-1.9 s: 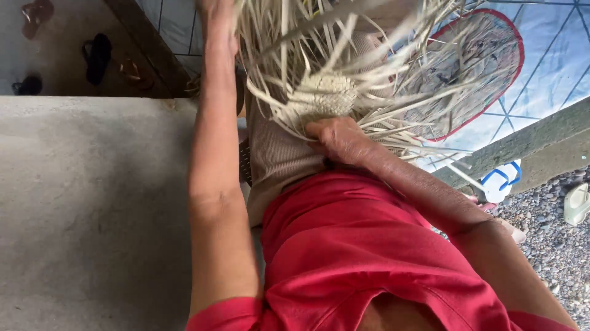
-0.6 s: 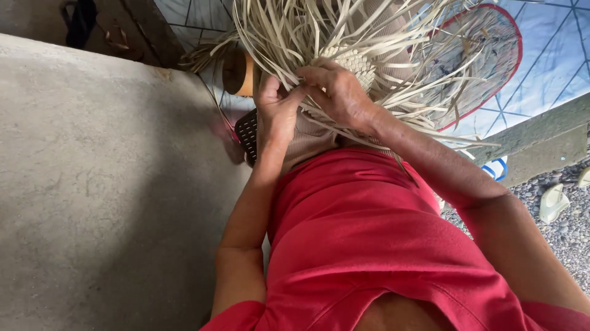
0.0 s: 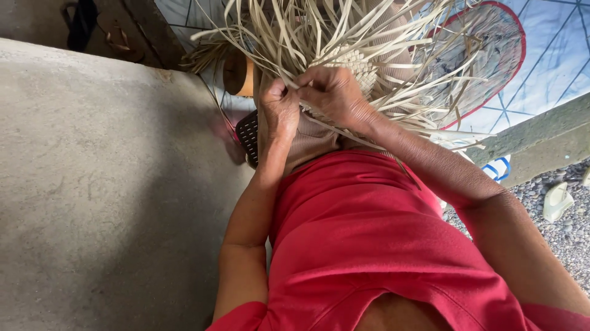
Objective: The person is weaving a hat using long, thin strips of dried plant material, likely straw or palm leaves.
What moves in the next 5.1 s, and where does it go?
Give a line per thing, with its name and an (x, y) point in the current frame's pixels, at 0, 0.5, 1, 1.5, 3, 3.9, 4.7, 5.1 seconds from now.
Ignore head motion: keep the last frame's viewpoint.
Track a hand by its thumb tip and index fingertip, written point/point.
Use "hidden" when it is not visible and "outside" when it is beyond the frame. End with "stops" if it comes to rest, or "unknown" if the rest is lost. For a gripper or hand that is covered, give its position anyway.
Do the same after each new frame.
partly woven straw hat with loose strips: (347, 74) (337, 68) (337, 72) (335, 79) (333, 77) stops
left hand: (304, 79)/(299, 88) (289, 107)/(287, 116) (286, 90)/(279, 91) (290, 100)/(287, 97) (282, 99)/(284, 93) (290, 96)/(287, 91) (288, 88)/(292, 92) (300, 92)/(296, 94)
right hand: (295, 92)/(291, 88) (315, 87)/(307, 81) (308, 114)/(308, 108) (314, 135)/(298, 109) (274, 87)/(277, 90) (284, 97)/(282, 90) (296, 105)/(294, 95) (306, 95)/(299, 91)

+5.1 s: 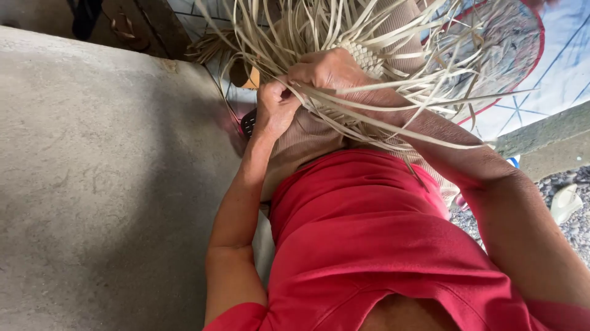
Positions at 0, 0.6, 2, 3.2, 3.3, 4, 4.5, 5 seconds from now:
left hand: (308, 90)/(304, 92) (306, 81)/(307, 84) (306, 75)/(307, 78) (306, 73)/(303, 74) (282, 63)/(285, 72) (304, 93)/(297, 104) (300, 79)/(301, 72) (292, 68)/(290, 65)
right hand: (316, 95)/(308, 90) (311, 93)/(310, 88) (341, 113)/(338, 108) (316, 119)/(330, 109) (321, 115)/(333, 115) (312, 116)/(323, 105) (313, 120)/(313, 117) (316, 116)/(315, 114)

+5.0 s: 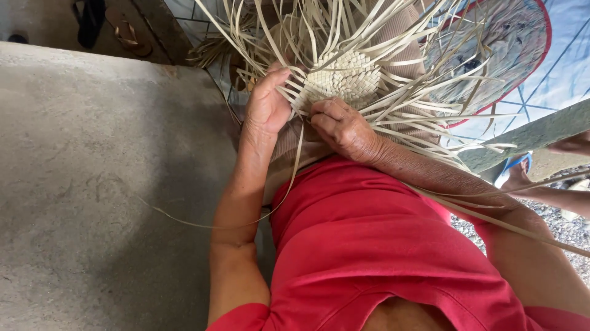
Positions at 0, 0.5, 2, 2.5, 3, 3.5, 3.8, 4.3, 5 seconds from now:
left hand: (288, 75)/(286, 72) (306, 89)/(289, 70) (304, 77)/(292, 101) (302, 81)/(299, 98) (307, 81)/(291, 96) (305, 74)/(311, 84) (272, 87)/(274, 92) (284, 104)/(283, 104) (283, 100)/(280, 95)
right hand: (312, 122)/(311, 120) (306, 113)/(303, 104) (310, 79)/(310, 90) (296, 103)/(291, 102) (284, 155)/(280, 122) (251, 219)/(246, 214) (315, 91)/(307, 88) (302, 104)/(323, 115) (302, 106)/(314, 112)

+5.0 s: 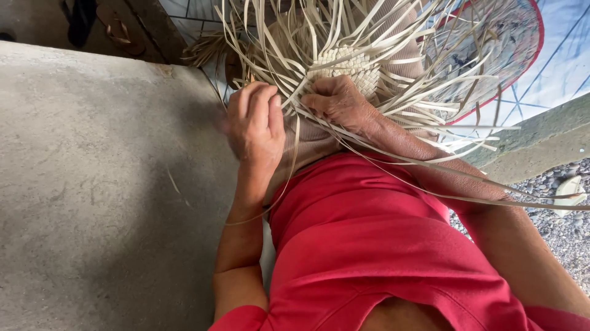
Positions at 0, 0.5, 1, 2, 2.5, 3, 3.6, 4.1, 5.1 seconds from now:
left hand: (280, 97)/(277, 93) (289, 103)/(288, 100) (284, 102)/(283, 102) (289, 105)/(288, 100) (286, 98)/(283, 109) (297, 99)/(289, 104) (295, 92)/(294, 94) (294, 97)/(292, 91) (310, 90)/(308, 90)
right hand: (299, 103)/(311, 110) (299, 101)/(307, 106) (306, 102)/(308, 117) (278, 98)/(282, 96) (293, 98)/(288, 84) (283, 100)/(283, 91) (298, 112)/(294, 98) (285, 96)/(285, 82) (293, 93)/(297, 86)

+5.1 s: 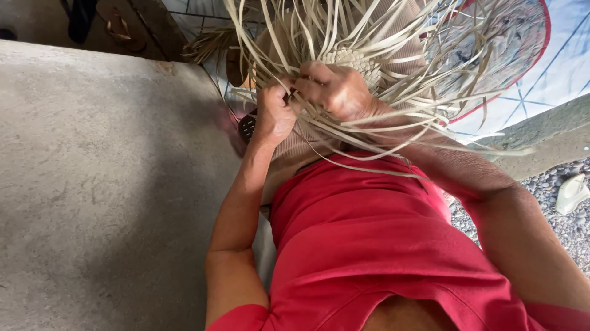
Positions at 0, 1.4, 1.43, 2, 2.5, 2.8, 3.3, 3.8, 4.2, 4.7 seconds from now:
partly woven straw hat with loose strips: (343, 74) (342, 77) (341, 78) (340, 82) (350, 60) (360, 54) (365, 50) (365, 49) (361, 57) (352, 60)
left hand: (312, 89)/(311, 89) (307, 86)/(306, 83) (305, 84)/(305, 82) (245, 76)/(272, 86) (320, 78)/(314, 74) (331, 80)/(320, 60) (341, 80)/(331, 72) (322, 82)/(313, 96) (290, 72)/(284, 87) (299, 69)/(304, 75)
right hand: (295, 92)/(299, 85) (304, 123)/(321, 116) (308, 121)/(323, 120) (314, 124)/(329, 126) (327, 108)/(331, 103) (341, 69)/(333, 63) (352, 47)/(351, 53) (293, 93)/(297, 107) (330, 80)/(306, 118) (273, 111)/(261, 117)

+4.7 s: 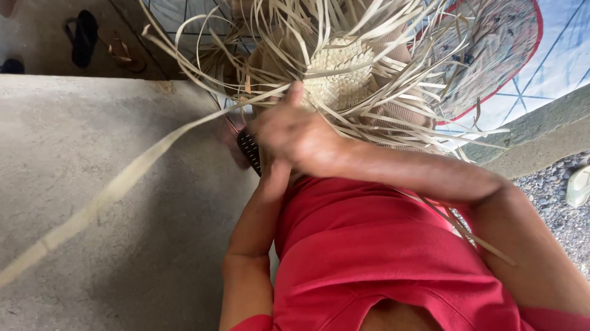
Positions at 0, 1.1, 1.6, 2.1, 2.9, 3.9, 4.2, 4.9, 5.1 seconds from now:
partly woven straw hat with loose strips: (339, 74) (341, 75) (344, 70) (344, 72) (353, 68) (351, 64) (352, 63) (345, 72) (341, 73)
left hand: (289, 85)/(295, 89) (275, 99)/(272, 86) (278, 105)/(267, 110) (286, 109)/(282, 112) (298, 115)/(294, 113) (297, 106)/(295, 108) (294, 101)/(296, 105) (290, 106)/(288, 108) (291, 101)/(288, 107)
right hand: (265, 127)/(254, 134) (301, 109)/(303, 120) (300, 104)/(302, 115) (301, 105)/(307, 118) (311, 105)/(312, 118) (316, 98)/(318, 111) (309, 106)/(313, 116) (277, 105)/(278, 101) (283, 97)/(276, 90)

